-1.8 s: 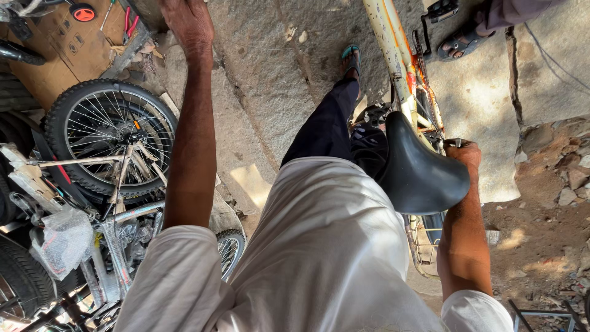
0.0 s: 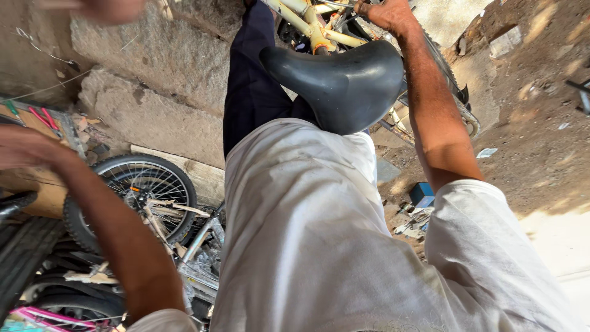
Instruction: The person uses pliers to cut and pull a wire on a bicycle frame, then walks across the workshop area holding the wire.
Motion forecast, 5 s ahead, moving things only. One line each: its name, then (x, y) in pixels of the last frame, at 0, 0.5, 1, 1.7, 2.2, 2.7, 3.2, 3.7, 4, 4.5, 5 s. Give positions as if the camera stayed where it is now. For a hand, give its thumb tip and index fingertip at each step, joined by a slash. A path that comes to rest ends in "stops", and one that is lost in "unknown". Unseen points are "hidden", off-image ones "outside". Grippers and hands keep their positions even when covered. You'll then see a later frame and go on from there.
red-handled pliers: (354, 5) (402, 23) (510, 64) (416, 46) outside (410, 6) outside outside outside (395, 11) (393, 13)
left hand: (9, 112)/(5, 106) outside/(333, 5) outside/(363, 3) outside unknown

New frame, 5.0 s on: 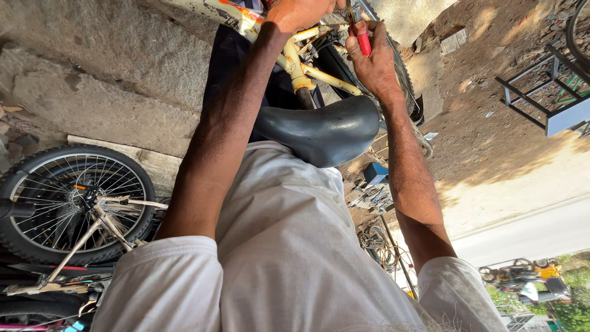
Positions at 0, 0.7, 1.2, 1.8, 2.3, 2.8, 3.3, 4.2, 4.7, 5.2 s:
red-handled pliers: (360, 26) (357, 12) outside outside outside outside outside outside outside outside
left hand: outside/(340, 6) outside outside outside outside outside outside outside outside outside
right hand: (351, 41)/(364, 32) (350, 30)/(350, 40) (339, 22)/(352, 23) (356, 17)/(367, 24) (356, 18)/(370, 10) (359, 17)/(371, 10) (353, 24)/(360, 3) (346, 14)/outside (343, 7)/(343, 13) (349, 6)/(347, 22)

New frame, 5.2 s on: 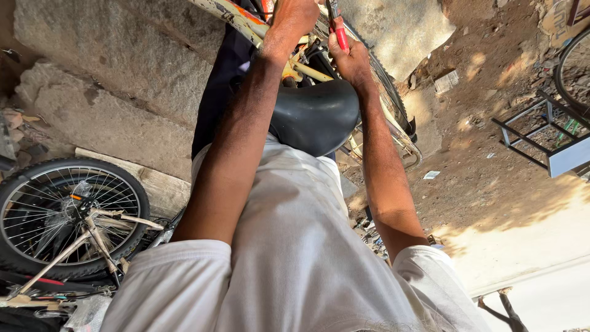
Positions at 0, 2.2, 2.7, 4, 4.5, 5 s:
red-handled pliers: (337, 23) (343, 42) (318, 36) (328, 8) outside outside
left hand: (311, 0)/(313, 3) (319, 18)/(316, 19) (294, 17)/(292, 25) outside outside/(348, 18) (355, 1)/(336, 14)
right hand: (332, 34)/(331, 50) (337, 50)/(342, 57) (308, 56)/(321, 56) (318, 44)/(329, 35) (326, 31)/(342, 26) (324, 30)/(338, 34)

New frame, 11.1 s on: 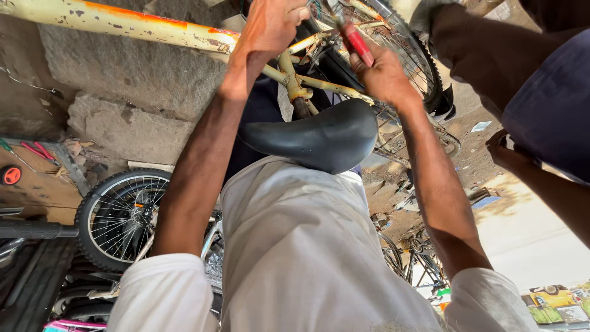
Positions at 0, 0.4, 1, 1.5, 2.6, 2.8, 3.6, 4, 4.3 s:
red-handled pliers: (348, 30) (346, 40) (354, 31) (383, 26) (387, 39) (385, 40) (417, 46) (368, 42) (352, 47)
left hand: (304, 5)/(299, 11) outside (297, 10)/(298, 20) (308, 26)/(311, 20) (300, 10)/(305, 16) (298, 11)/(306, 16) (302, 13)/(308, 18) (308, 15)/(311, 24) (311, 21)/(314, 32)
right hand: (352, 59)/(351, 48) (348, 71)/(349, 84) (354, 60)/(350, 46) (370, 47)/(369, 33) (379, 66)/(385, 34) (380, 67)/(390, 38) (388, 72)/(400, 49) (368, 61)/(366, 61) (352, 66)/(353, 66)

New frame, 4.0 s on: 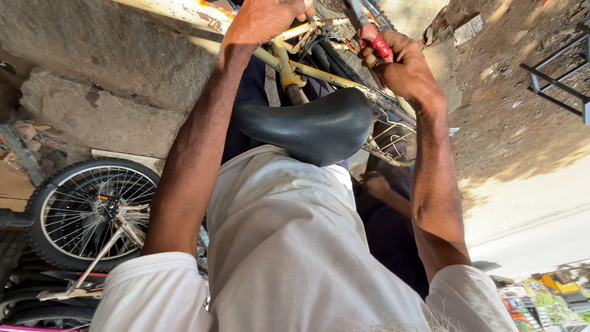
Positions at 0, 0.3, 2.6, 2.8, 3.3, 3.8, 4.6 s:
red-handled pliers: (368, 31) (351, 36) (345, 28) (343, 24) (353, 25) (337, 23) outside
left hand: outside/(311, 9) (310, 6)/(311, 18) outside outside/(305, 0) outside/(302, 0) outside (300, 6)/(309, 1)
right hand: (367, 51)/(365, 51) (350, 55)/(351, 56) (358, 59)/(348, 54) (353, 55)/(346, 55) (350, 60)/(354, 57) (349, 53)/(352, 33) (387, 26)/(396, 7)

